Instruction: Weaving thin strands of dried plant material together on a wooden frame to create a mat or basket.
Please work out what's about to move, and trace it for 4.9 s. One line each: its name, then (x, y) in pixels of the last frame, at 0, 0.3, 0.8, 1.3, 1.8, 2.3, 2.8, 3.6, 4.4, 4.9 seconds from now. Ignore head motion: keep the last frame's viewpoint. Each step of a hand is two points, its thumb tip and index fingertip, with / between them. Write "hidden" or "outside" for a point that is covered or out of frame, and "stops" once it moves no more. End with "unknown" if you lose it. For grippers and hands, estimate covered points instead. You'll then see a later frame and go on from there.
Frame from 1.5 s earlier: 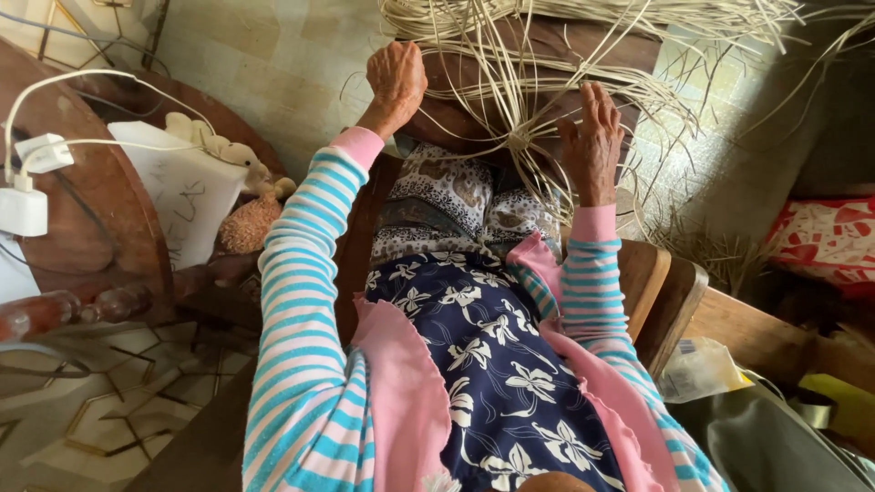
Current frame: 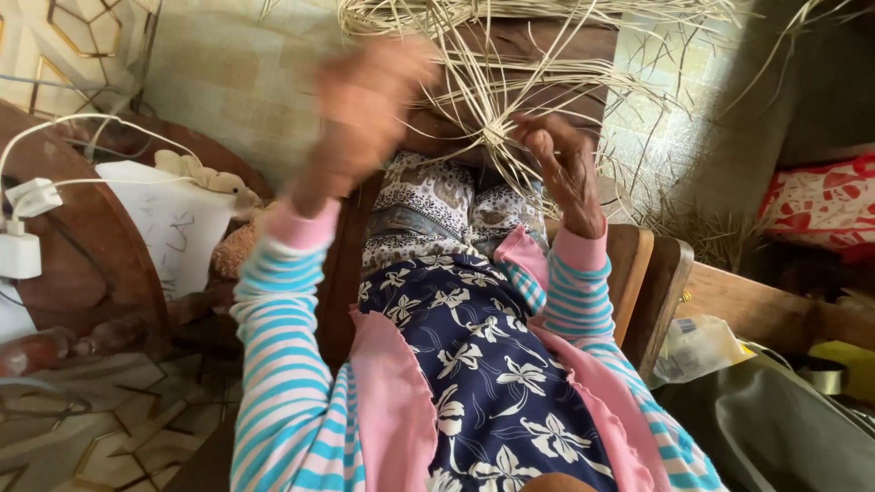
single long straw strand: hidden (533, 140) (521, 141) (525, 159) (587, 144) (565, 139) (541, 135) (515, 99) (483, 109) (507, 89)
left hand: (341, 77)/(398, 56) (532, 160)/(532, 154) (512, 161)/(507, 165) (515, 168)/(515, 173) (480, 152)/(477, 176) (157, 31)/(184, 34) (536, 144)/(514, 151) (460, 93)/(465, 92) (351, 41)/(366, 52) (489, 95)/(498, 89)
right hand: (535, 132)/(515, 132) (545, 140)/(537, 157) (523, 156)/(522, 157) (535, 167)/(532, 170) (735, 132)/(715, 129) (871, 203)/(870, 193) (555, 138)/(544, 135) (575, 104)/(565, 104) (581, 116)/(573, 112) (502, 109)/(505, 98)

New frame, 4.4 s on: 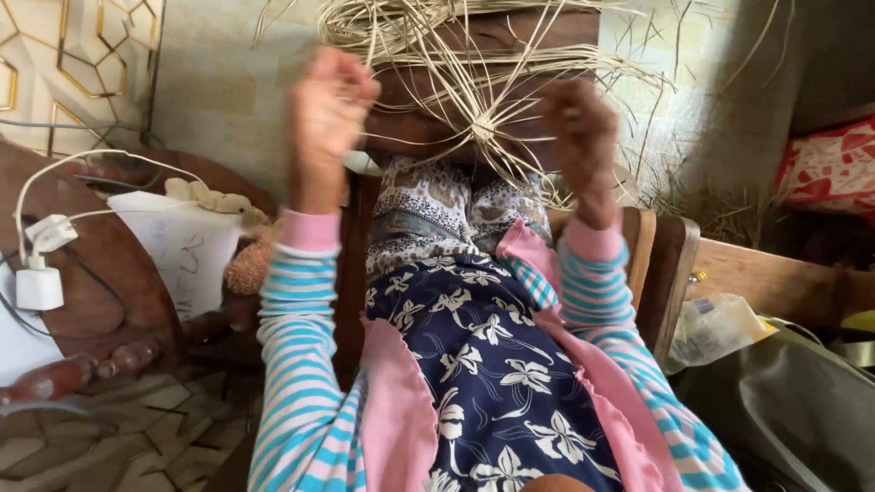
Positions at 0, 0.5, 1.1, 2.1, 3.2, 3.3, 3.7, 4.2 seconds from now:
single long straw strand: (458, 102) (477, 80) (402, 63) (471, 133) (479, 91) (323, 70) (468, 111) (396, 132)
left hand: (323, 50)/(339, 60) (462, 88)/(471, 81) (423, 94)/(416, 102) (484, 152)/(488, 151) (365, 104)/(357, 111) (357, 87)/(356, 89) (432, 121)/(439, 119) (507, 149)/(510, 141)
right hand: (557, 99)/(547, 96) (473, 99)/(475, 89) (595, 51)/(580, 66) (483, 159)/(478, 161) (679, 70)/(681, 53) (699, 55)/(702, 31) (508, 107)/(490, 106) (520, 120)/(517, 127)

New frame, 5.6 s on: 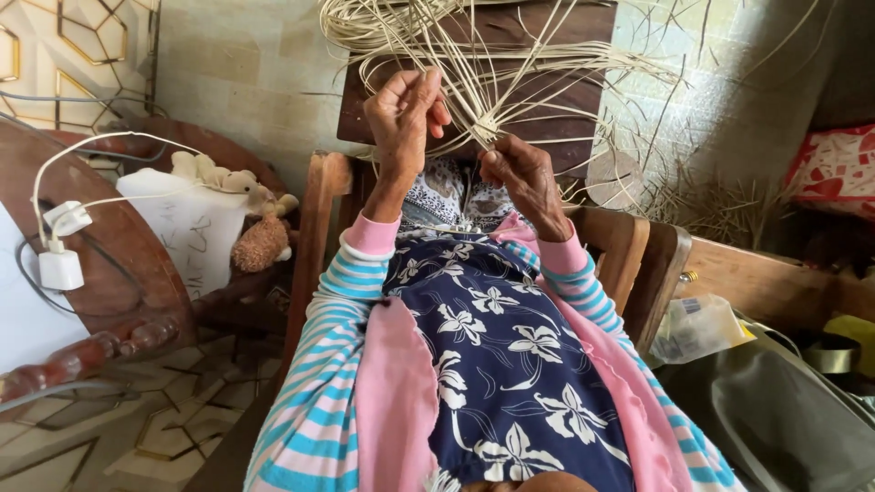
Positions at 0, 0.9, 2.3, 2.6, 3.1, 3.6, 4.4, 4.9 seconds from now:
single long straw strand: (468, 126) (457, 162) (449, 157) (441, 175) (424, 178) (408, 172) (375, 154) (376, 199)
left hand: (436, 80)/(444, 85) (459, 160)/(464, 161) (451, 157)/(456, 157) (439, 152)/(443, 153) (402, 132)/(405, 132) (367, 104)/(368, 105) (307, 73)/(306, 74) (209, 69)/(204, 63)
right hand: (486, 155)/(484, 166) (460, 175)/(456, 179) (446, 171)/(445, 181) (443, 181)/(439, 187) (436, 211)/(430, 210) (443, 227)/(436, 229) (459, 248)/(451, 247) (472, 250)/(469, 254)

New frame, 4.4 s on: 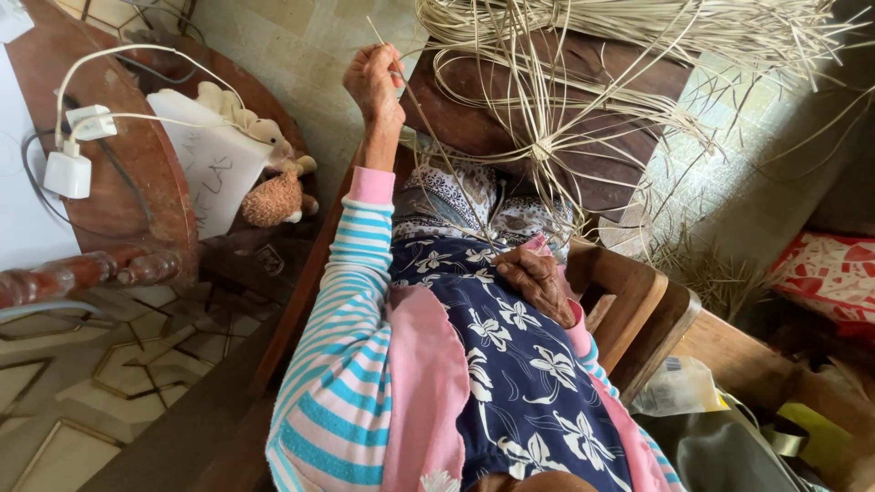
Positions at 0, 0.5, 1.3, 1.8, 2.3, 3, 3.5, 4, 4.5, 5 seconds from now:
single long straw strand: (443, 153) (432, 197) (546, 209) (537, 190) (491, 147) (561, 208) (558, 216) (540, 174) (544, 125) hidden
left hand: (393, 52)/(393, 53) (300, 20)/(297, 13) (551, 206)/(551, 206) (507, 132)/(502, 136) (385, 27)/(380, 29) (560, 196)/(575, 184) (557, 186)/(546, 188) (500, 102)/(496, 108) (446, 80)/(444, 97) (518, 167)/(513, 179)
right hand: (503, 267)/(494, 263) (513, 272)/(508, 275) (543, 218)/(535, 226) (551, 227)/(544, 234) (588, 263)/(580, 266) (568, 207)/(566, 214) (576, 220)/(544, 234) (587, 236)/(580, 238) (650, 190)/(658, 184) (561, 170)/(558, 179)

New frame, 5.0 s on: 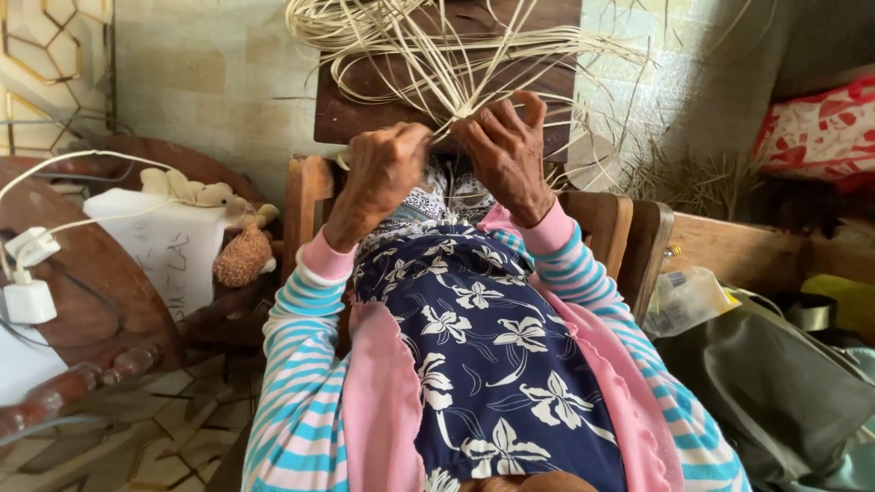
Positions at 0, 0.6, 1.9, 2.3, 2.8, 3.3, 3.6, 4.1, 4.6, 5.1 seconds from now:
single long straw strand: hidden hidden (705, 108) (473, 90) (482, 66) (572, 64) (581, 68) (585, 77) (700, 42) (473, 75)
left hand: (423, 132)/(423, 145) (422, 134)/(422, 157) (247, 90)/(247, 94) (392, 87)/(398, 99) (483, 84)/(486, 83) (414, 138)/(410, 142) (381, 142)/(378, 147) (375, 138)/(372, 143) (359, 104)/(361, 112) (434, 77)/(445, 56)
right hand: (458, 118)/(458, 128) (475, 109)/(480, 119) (822, 72)/(838, 54) (575, 45)/(581, 65) (486, 36)/(497, 45) (788, 1)/outside (812, 23)/(811, 16) (814, 26)/(813, 27) (817, 53)/(817, 65) (480, 89)/(479, 89)

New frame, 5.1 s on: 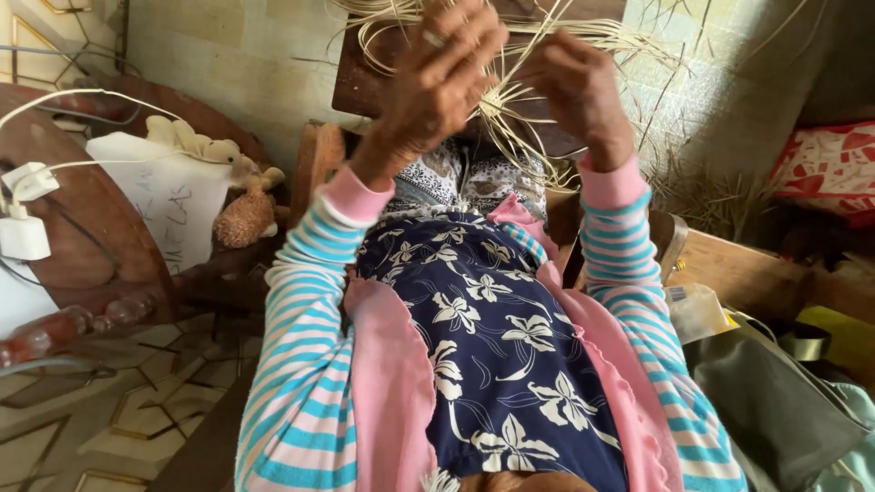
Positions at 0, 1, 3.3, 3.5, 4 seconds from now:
radial woven straw piece: (491, 102) (483, 105) (484, 100) (487, 95) (480, 87)
left hand: (475, 52)/(490, 31) (478, 104)/(475, 104) (457, 95)/(453, 89) (459, 92)/(458, 93) (456, 88)/(456, 84)
right hand: (520, 70)/(520, 70) (485, 83)/(496, 92) (767, 48)/(773, 46) (496, 91)/(497, 92) (461, 109)/(464, 109)

